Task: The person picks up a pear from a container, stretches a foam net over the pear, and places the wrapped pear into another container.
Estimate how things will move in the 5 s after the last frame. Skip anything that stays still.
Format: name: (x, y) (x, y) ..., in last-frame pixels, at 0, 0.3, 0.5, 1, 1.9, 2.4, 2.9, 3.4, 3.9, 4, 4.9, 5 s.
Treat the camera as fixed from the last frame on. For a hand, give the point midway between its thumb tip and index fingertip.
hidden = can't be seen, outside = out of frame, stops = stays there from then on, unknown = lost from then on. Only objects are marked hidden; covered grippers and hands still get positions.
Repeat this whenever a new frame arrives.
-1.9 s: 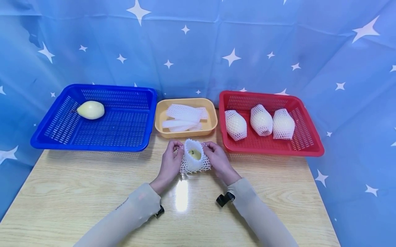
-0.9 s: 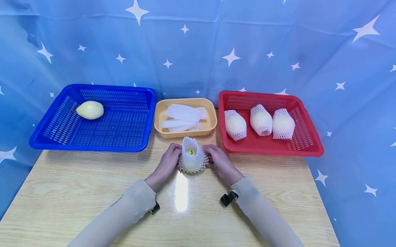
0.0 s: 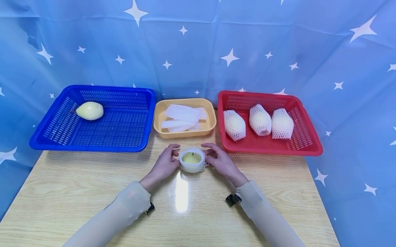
pale yellow pear: (192, 159) (192, 159) (192, 159) (192, 159) (193, 158) (194, 155) (190, 150) (189, 151) (190, 150) (190, 150) (194, 151) (196, 151)
white foam net: (192, 162) (192, 162) (192, 161) (192, 161) (193, 159) (193, 155) (189, 149) (188, 149) (190, 148) (190, 148) (194, 150) (196, 150)
left hand: (184, 154) (185, 154) (186, 153) (191, 156) (196, 160) (195, 154) (190, 147) (190, 145) (191, 144) (191, 144) (195, 147) (195, 147)
right hand: (209, 152) (207, 153) (207, 153) (207, 155) (200, 158) (202, 154) (205, 155) (207, 160) (208, 165) (207, 168) (210, 144) (211, 144)

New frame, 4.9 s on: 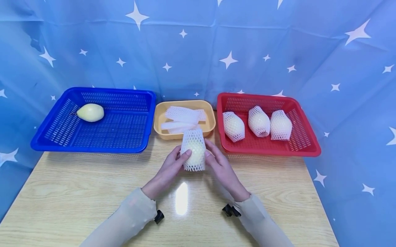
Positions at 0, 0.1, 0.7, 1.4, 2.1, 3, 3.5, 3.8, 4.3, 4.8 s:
pale yellow pear: (194, 152) (195, 152) (203, 150) (204, 148) (203, 145) (198, 151) (189, 147) (190, 146) (187, 145) (194, 146)
white foam net: (194, 150) (195, 150) (204, 149) (204, 147) (203, 145) (198, 150) (189, 147) (189, 145) (187, 145) (194, 146)
left hand: (195, 148) (195, 148) (192, 154) (194, 154) (196, 162) (190, 142) (188, 142) (188, 141) (187, 140) (194, 140)
right hand: (210, 145) (210, 145) (212, 144) (213, 141) (213, 139) (205, 145) (206, 149) (205, 153) (204, 159) (209, 143)

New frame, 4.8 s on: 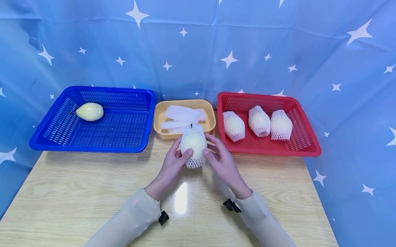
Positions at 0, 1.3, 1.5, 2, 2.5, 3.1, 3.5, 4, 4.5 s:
pale yellow pear: (194, 145) (243, 128) (262, 125) (283, 129) (277, 135) (272, 137) stops
white foam net: (194, 146) (243, 128) (262, 125) (283, 129) (277, 135) (272, 137) stops
left hand: (194, 140) (194, 140) (190, 140) (183, 141) (181, 141) (180, 142) (179, 142) (177, 141) (164, 135)
right hand: (209, 143) (251, 124) (270, 122) (288, 127) (279, 142) (281, 138) (278, 141) (282, 132) (264, 133)

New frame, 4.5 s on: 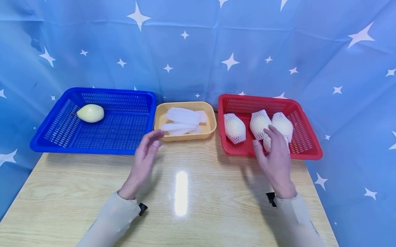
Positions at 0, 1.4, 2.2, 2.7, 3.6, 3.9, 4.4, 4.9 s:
pale yellow pear: (91, 113) (91, 113) (91, 113) (91, 113) (94, 114) (95, 114) (95, 123) (97, 127)
left hand: (164, 136) (121, 134) (119, 130) (119, 112) (98, 120) (100, 119) (102, 123) (107, 129)
right hand: (265, 135) (147, 151) stops

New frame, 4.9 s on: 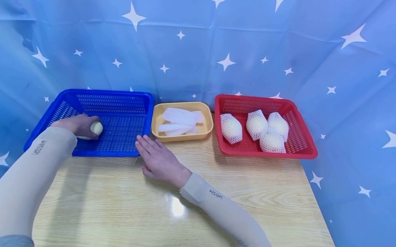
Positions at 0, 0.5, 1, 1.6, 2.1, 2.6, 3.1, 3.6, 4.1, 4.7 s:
pale yellow pear: (92, 128) (98, 119) (119, 110) (150, 123) (174, 149) (184, 158) (190, 160) stops
left hand: (102, 130) (108, 118) (128, 105) (159, 115) (180, 140) (186, 152) (186, 151) (184, 158) (183, 157) (183, 141)

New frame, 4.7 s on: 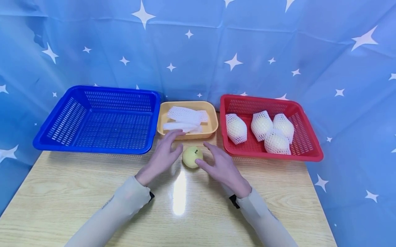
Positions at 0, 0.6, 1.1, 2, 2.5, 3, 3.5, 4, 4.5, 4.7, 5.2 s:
white foam net: (185, 115) (185, 115) (187, 116) (188, 107) (185, 105) (185, 109) (187, 116) (190, 118) (190, 129) (193, 139) (185, 147)
left hand: (188, 139) (195, 121) (198, 117) (192, 106) (183, 103) (179, 108) (179, 115) (180, 122) (171, 122) (179, 124) (190, 132)
right hand: (205, 151) (215, 149) (217, 149) (219, 145) (217, 143) (213, 135) (210, 128) (214, 127) (217, 127) (216, 128) (206, 131)

